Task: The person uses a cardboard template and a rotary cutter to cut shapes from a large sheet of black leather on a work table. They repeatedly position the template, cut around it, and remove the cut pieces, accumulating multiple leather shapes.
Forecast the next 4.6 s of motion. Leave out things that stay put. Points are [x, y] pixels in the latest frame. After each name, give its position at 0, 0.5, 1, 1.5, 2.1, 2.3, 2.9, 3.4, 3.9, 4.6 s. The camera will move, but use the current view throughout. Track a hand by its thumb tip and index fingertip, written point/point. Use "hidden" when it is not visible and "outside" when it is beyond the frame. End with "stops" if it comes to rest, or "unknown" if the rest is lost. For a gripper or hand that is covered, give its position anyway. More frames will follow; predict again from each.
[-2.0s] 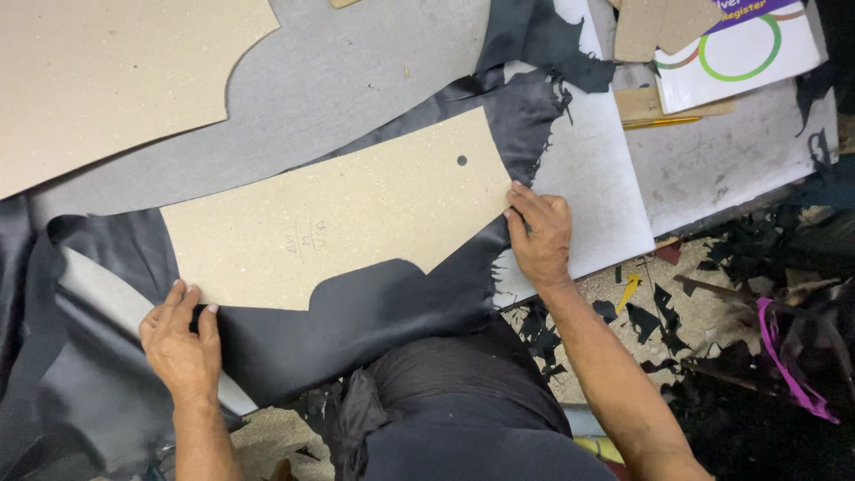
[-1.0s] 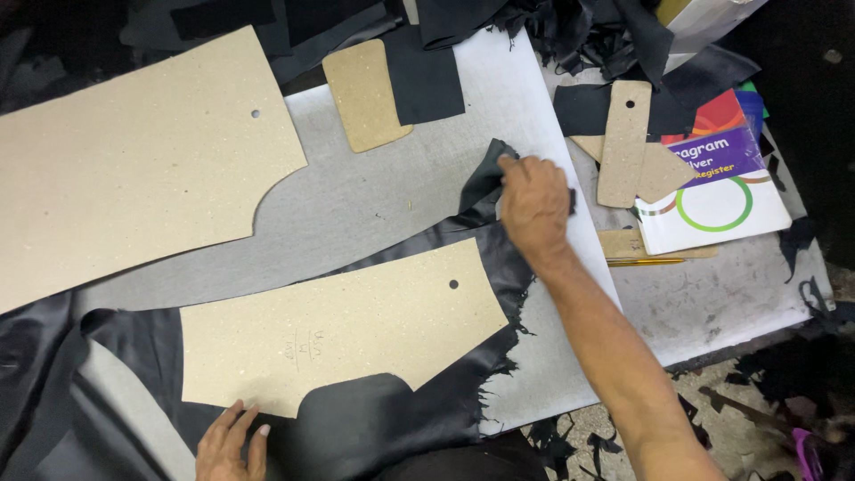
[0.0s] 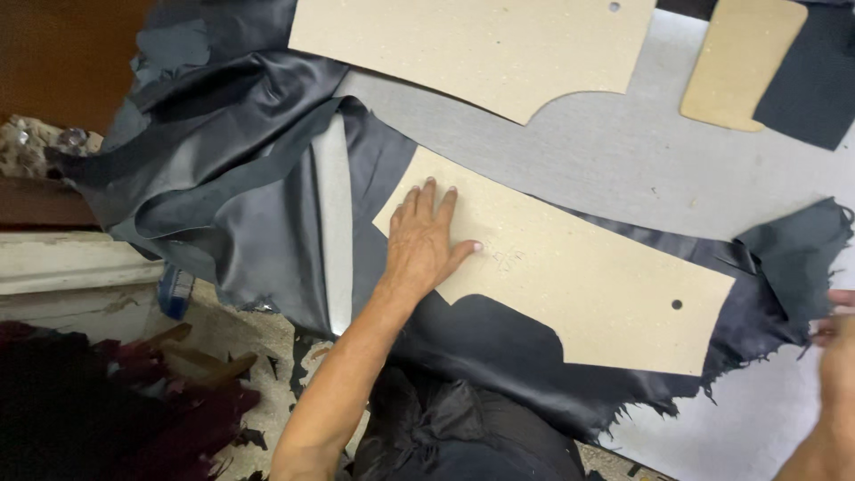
slim metal cutting knife: [602, 216] [409, 211] [422, 196] [470, 105] [485, 187] [601, 240] [737, 295] [713, 306] [682, 424] hidden
left hand: [479, 247]/[450, 189] [499, 272]/[477, 224] [507, 285]/[485, 230] [499, 278]/[476, 208] [484, 263]/[434, 180] [481, 261]/[426, 173] [577, 286]/[592, 228] [659, 360]/[694, 290] [663, 360]/[696, 289] [630, 340]/[659, 303]
right hand: [818, 303]/[823, 281] [432, 211]/[416, 201] [425, 221]/[403, 209] [469, 122]/[449, 124] [508, 216]/[490, 183] [624, 270]/[607, 236] [766, 326]/[751, 297] [704, 320]/[716, 303] [688, 454]/[686, 433] unknown

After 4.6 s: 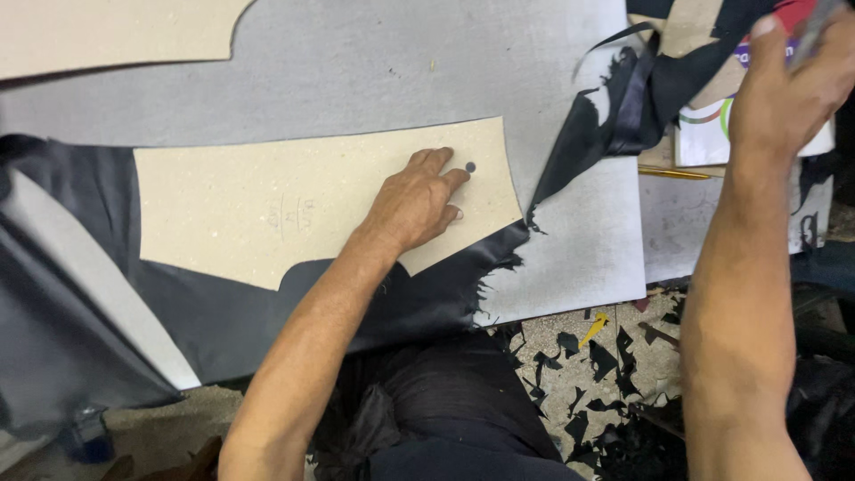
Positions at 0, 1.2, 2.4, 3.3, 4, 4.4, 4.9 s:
slim metal cutting knife: hidden [565, 210] [234, 266] [310, 244] [375, 245] [418, 256] [455, 263]
left hand: [459, 218]/[464, 170] [391, 242]/[431, 179] [196, 174]/[217, 147] [249, 232]/[208, 159] [274, 257]/[214, 168] [270, 263]/[209, 190] [267, 260]/[159, 198]

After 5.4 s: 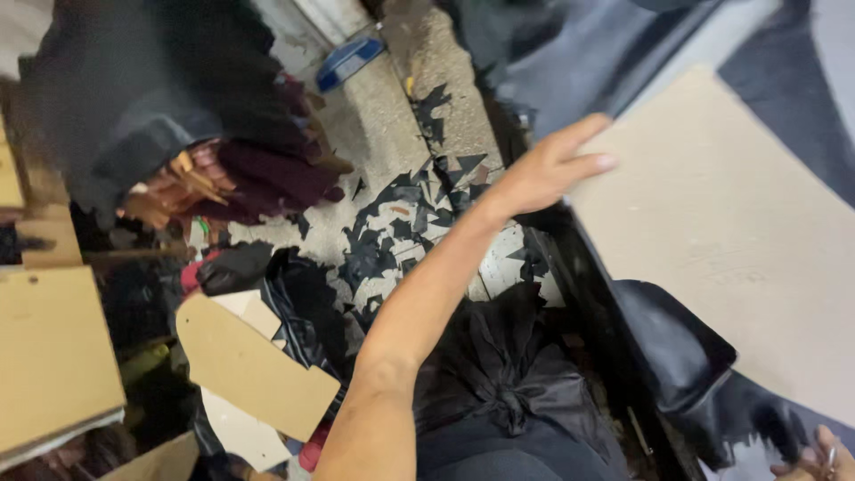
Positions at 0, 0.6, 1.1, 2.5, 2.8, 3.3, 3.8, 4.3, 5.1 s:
long notched cardboard template: [741, 254] [179, 353] hidden hidden hidden hidden hidden hidden hidden
large black leather sheet: [601, 60] [601, 60] [601, 60] [601, 60] [601, 60] [601, 60] [601, 60] outside outside
slim metal cutting knife: [621, 372] [490, 304] [582, 347] outside outside outside outside [709, 353] outside
notched black leather panel: hidden hidden [785, 278] [808, 274] [805, 293] outside outside stops
left hand: [601, 164]/[605, 125] [203, 439]/[190, 449] [397, 303]/[399, 278] [670, 206]/[687, 196] [631, 224]/[646, 215] unknown
right hand: [791, 392]/[811, 394] [488, 305]/[486, 296] [585, 355]/[591, 345] outside outside outside outside [698, 349]/[734, 368] outside

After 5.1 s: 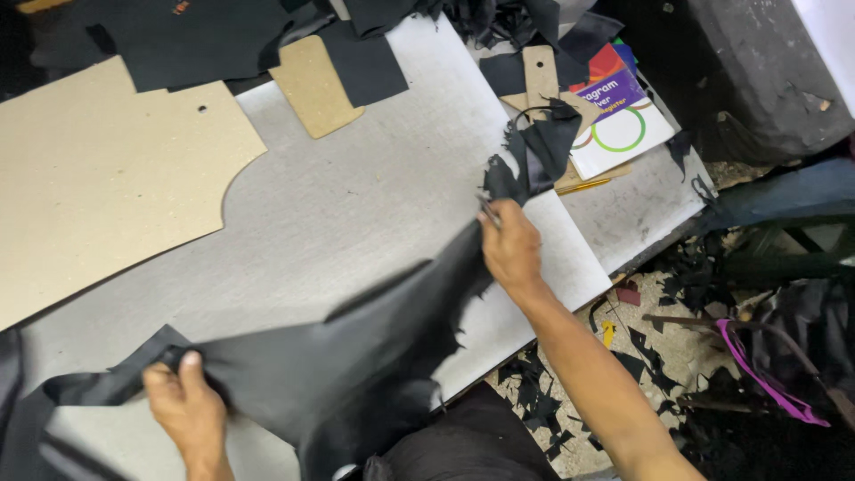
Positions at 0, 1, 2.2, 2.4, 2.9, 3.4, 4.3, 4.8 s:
large black leather sheet: [80, 414] outside outside outside outside [27, 458] outside outside
slim metal cutting knife: [489, 211] [409, 342] [400, 328] [379, 244] [406, 246] [413, 258] [421, 239] [472, 215]
large wide cardboard template: [100, 180] [100, 180] [100, 180] [100, 180] [22, 196] outside hidden hidden
small rounded yellow template: [314, 87] [314, 87] [314, 87] [314, 87] [314, 87] [314, 87] [243, 261] [189, 392]
left hand: [194, 353]/[187, 362] [304, 408]/[290, 424] [229, 434]/[217, 430] [195, 339]/[181, 324] outside outside [284, 169]/[301, 151] [149, 458]/[149, 435]
right hand: [483, 212]/[492, 210] [413, 348]/[422, 340] [400, 338]/[408, 328] [385, 252]/[395, 245] [405, 244]/[412, 243] [412, 258]/[419, 256] [412, 239]/[419, 239] [459, 232]/[460, 229]

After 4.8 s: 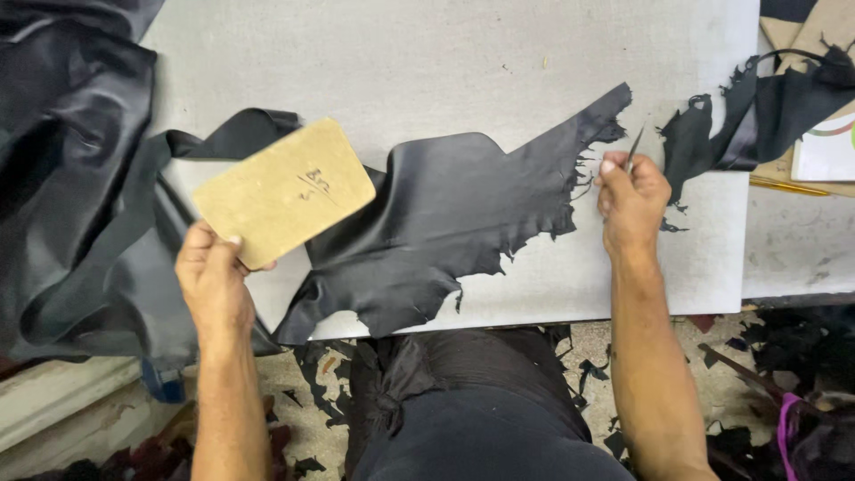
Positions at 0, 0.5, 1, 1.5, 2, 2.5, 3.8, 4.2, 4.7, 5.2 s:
slim metal cutting knife: [632, 151] [635, 237] [625, 251] [608, 210] [541, 157] [452, 164] [560, 279] [451, 211] [467, 259] [468, 235]
small rounded yellow template: [283, 194] [486, 202] [501, 188] stops
left hand: [234, 233]/[240, 214] [422, 208]/[445, 191] [512, 225]/[509, 186] [522, 228]/[518, 189] [528, 232]/[523, 189] [525, 231]/[517, 196] [522, 195]/[526, 179] [525, 180]/[500, 180] [485, 195]/[536, 172] [472, 188]/[527, 169]
right hand: [604, 165]/[606, 161] [619, 244]/[619, 240] [609, 254]/[614, 244] [617, 231]/[617, 201] [570, 169]/[553, 152] [483, 181]/[464, 155] [550, 295]/[558, 273] [448, 210]/[453, 190] [480, 283]/[474, 261] [502, 258]/[480, 238]

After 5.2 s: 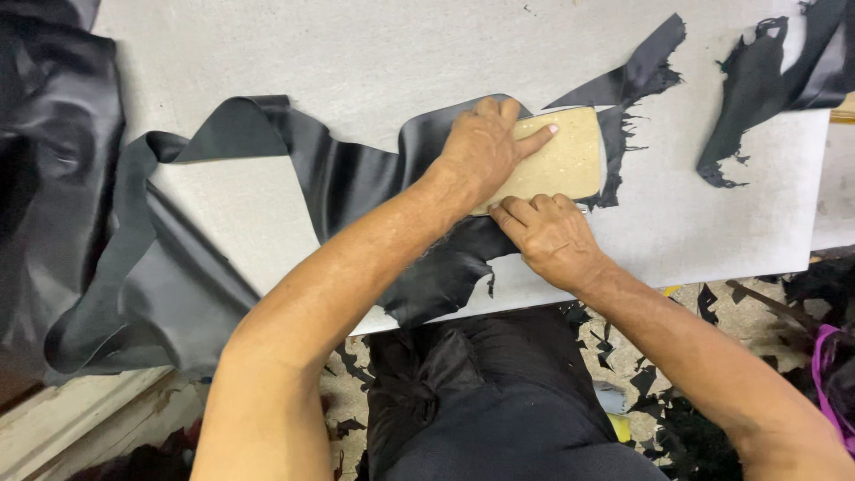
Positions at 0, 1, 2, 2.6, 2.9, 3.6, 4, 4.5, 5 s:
large black leather sheet: [140, 294] [140, 294] [140, 294] [140, 294] [140, 294] [140, 294] [140, 294] [155, 298] [164, 256]
slim metal cutting knife: [492, 207] [637, 127] outside outside outside outside [618, 183] [558, 223] [457, 156]
black leather rectangle: hidden [568, 148] [504, 32] [489, 43] [491, 41] [504, 34] stops
black leather rectangle: hidden outside outside [497, 52] [496, 61] outside stops
left hand: [492, 153]/[554, 125] [519, 164]/[517, 131] [463, 109]/[440, 93] [464, 99]/[438, 83] [474, 99]/[439, 91] [445, 101]/[430, 89] [411, 280]/[396, 252] [431, 297]/[429, 274] [254, 109]/[233, 85]
right hand: [531, 229]/[506, 209] [626, 116]/[638, 100] outside outside [518, 9]/outside outside [606, 185]/[605, 164] [546, 229]/[551, 200] [449, 170]/[475, 167]

